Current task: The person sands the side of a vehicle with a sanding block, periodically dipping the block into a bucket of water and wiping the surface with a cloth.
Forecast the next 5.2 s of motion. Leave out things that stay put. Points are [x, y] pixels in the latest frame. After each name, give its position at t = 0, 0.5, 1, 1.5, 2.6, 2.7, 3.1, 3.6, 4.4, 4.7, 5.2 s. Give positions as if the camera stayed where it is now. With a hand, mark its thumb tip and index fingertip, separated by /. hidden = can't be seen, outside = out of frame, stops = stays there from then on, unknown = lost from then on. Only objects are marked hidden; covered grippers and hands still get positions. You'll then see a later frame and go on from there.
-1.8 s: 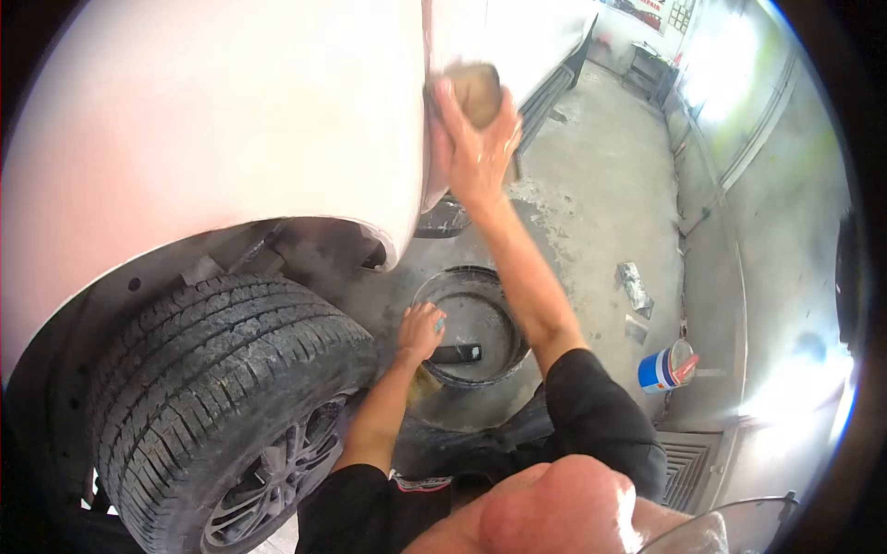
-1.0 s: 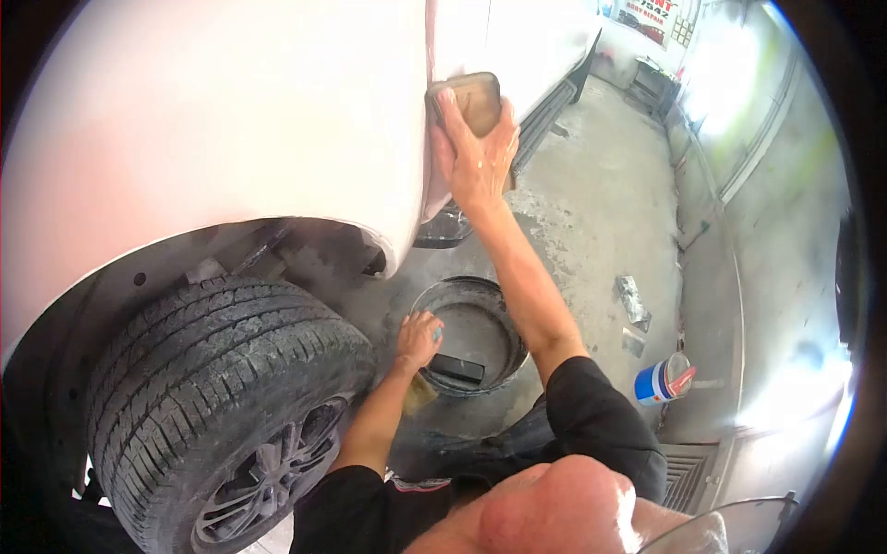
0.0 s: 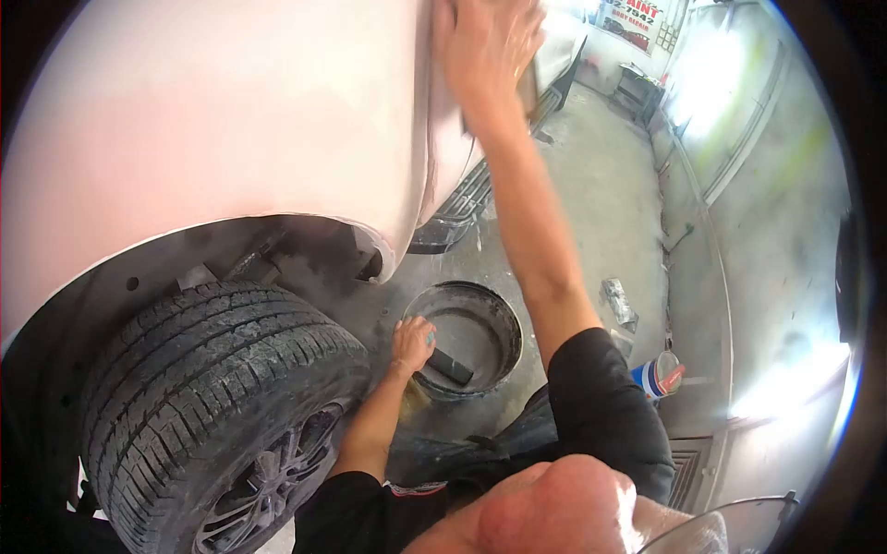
wooden sanding block with sandpaper: [499, 76] [478, 92] [475, 99] [505, 63] [479, 107] [492, 80] [483, 58] [480, 55] [490, 45] [481, 65] [472, 107]
right hand: [448, 3]/outside [435, 94]/[442, 51] [435, 109]/[446, 67] outside [438, 113]/[443, 75] [465, 1]/outside [441, 62]/[461, 19] outside [446, 28]/outside [439, 71]/[454, 31] [436, 119]/[441, 90]

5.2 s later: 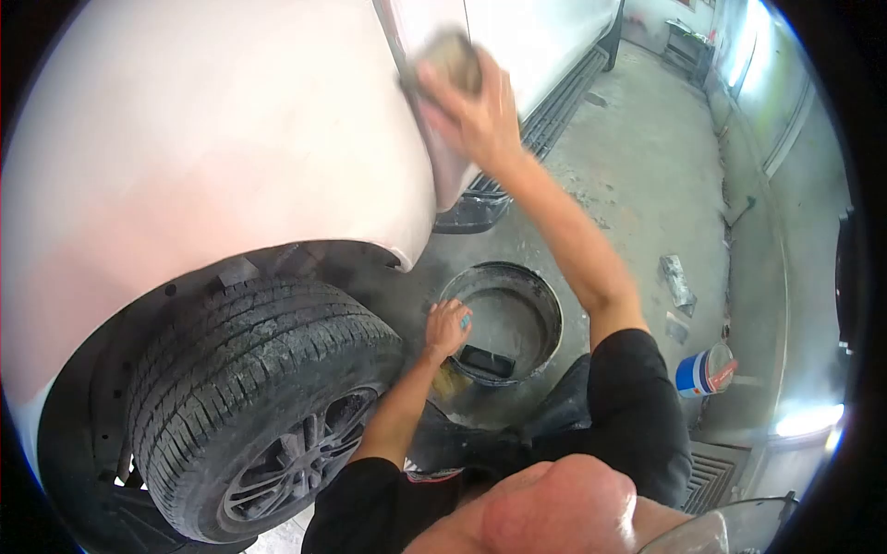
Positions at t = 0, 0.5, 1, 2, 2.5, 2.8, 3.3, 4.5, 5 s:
wooden sanding block with sandpaper: [459, 83] [457, 89] [455, 66] [497, 19] [512, 246] [526, 322] [521, 327] [496, 350] hidden
small teal cloth: [466, 320] [466, 319] [465, 320] [466, 319] [468, 301] [491, 187] hidden hidden hidden
left hand: [468, 323]/[469, 314] [469, 323]/[468, 313] [469, 325]/[468, 316] [468, 324]/[466, 314] [470, 315]/[471, 303] [480, 185]/[484, 163] [453, 25]/[447, 19] [489, 376]/[509, 332] outside/[472, 542]
right hand: [424, 102]/[413, 72] [422, 99]/[416, 65] [414, 76]/[410, 35] outside [490, 249]/[503, 217] [532, 293]/[550, 274] [526, 299]/[541, 278] [485, 313]/[494, 313] [479, 328]/[487, 328]

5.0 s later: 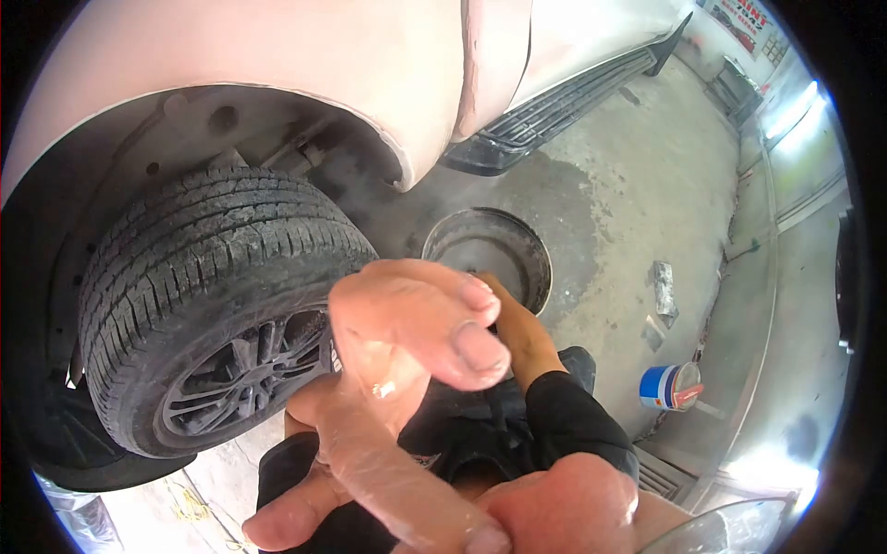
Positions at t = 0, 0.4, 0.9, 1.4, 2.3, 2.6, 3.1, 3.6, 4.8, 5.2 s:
wooden sanding block with sandpaper: hidden hidden hidden [517, 45] outside outside outside outside [505, 4] outside
left hand: [257, 494]/[460, 506] [307, 483]/[464, 488] [326, 365]/[489, 332] [449, 247]/[436, 221] [439, 235]/[433, 229] [440, 234]/[434, 227] [442, 238]/[434, 228] stops
right hand: [460, 276]/[469, 278] [459, 274]/[472, 275] [489, 256]/[495, 248] [482, 57]/[489, 13] outside outside outside outside outside unknown

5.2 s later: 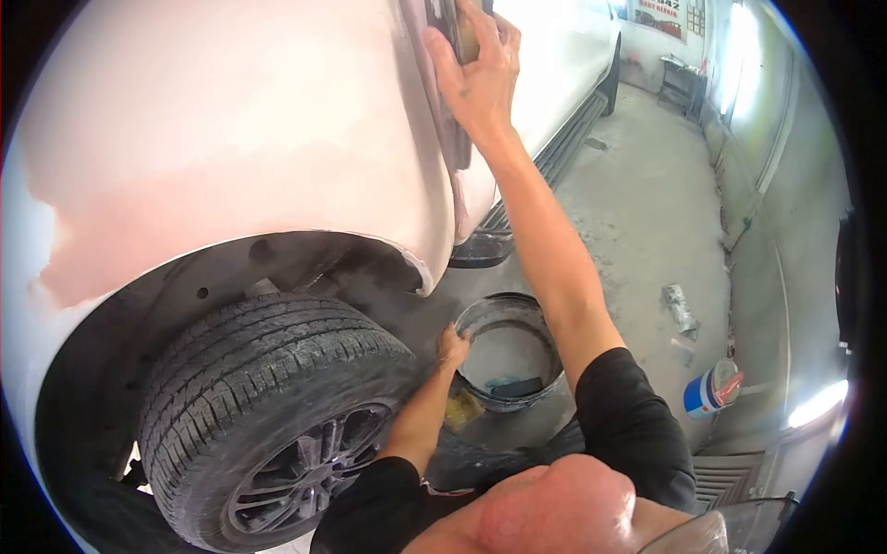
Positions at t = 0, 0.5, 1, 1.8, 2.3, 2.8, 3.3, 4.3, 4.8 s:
wooden sanding block with sandpaper: [466, 58] [472, 79] [463, 101] [460, 86] [456, 71] [454, 63] [454, 46] outside outside
right hand: [433, 38]/outside [441, 94]/[445, 47] [436, 112]/[429, 74] [432, 89]/[420, 51] [428, 70]/[413, 31] [425, 60]/[410, 23] outside outside outside

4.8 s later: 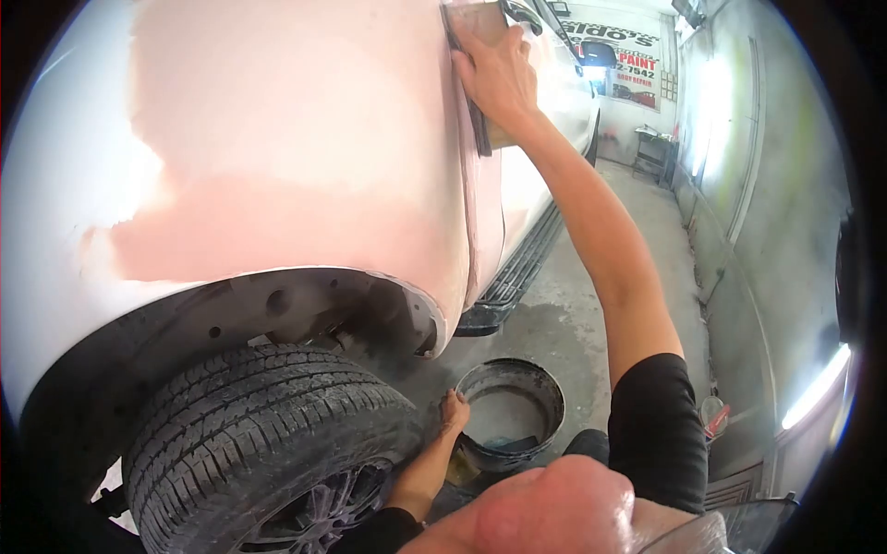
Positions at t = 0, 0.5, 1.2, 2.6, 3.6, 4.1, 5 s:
wooden sanding block with sandpaper: [485, 58] [486, 62] [491, 62] [504, 130] [495, 121] [500, 97] [493, 157]
right hand: [459, 40]/[451, 9] [456, 20]/outside [468, 61]/[463, 26] [474, 119]/[472, 85] [464, 74]/[458, 42] [454, 31]/outside [470, 164]/[465, 127]

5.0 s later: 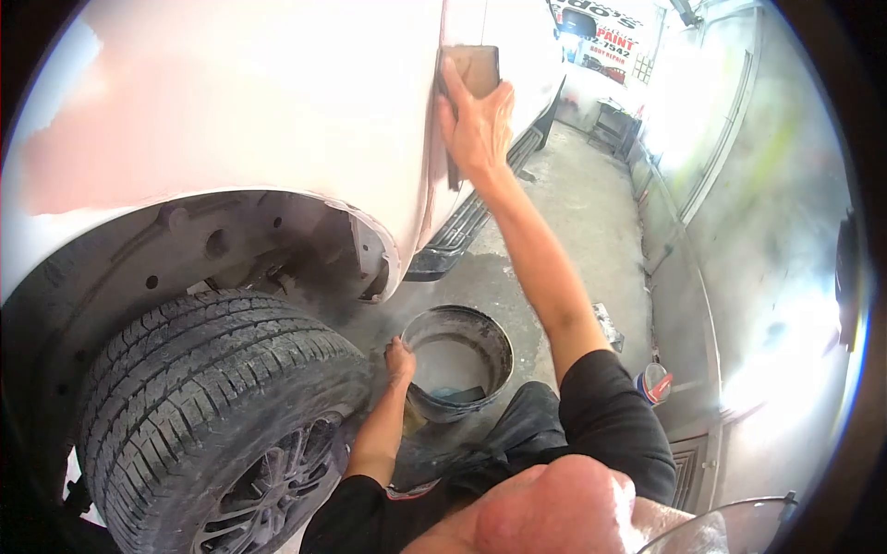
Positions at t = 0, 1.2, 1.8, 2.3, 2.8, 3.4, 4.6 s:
wooden sanding block with sandpaper: [471, 94] hidden [481, 56] hidden hidden [464, 131] [476, 69]

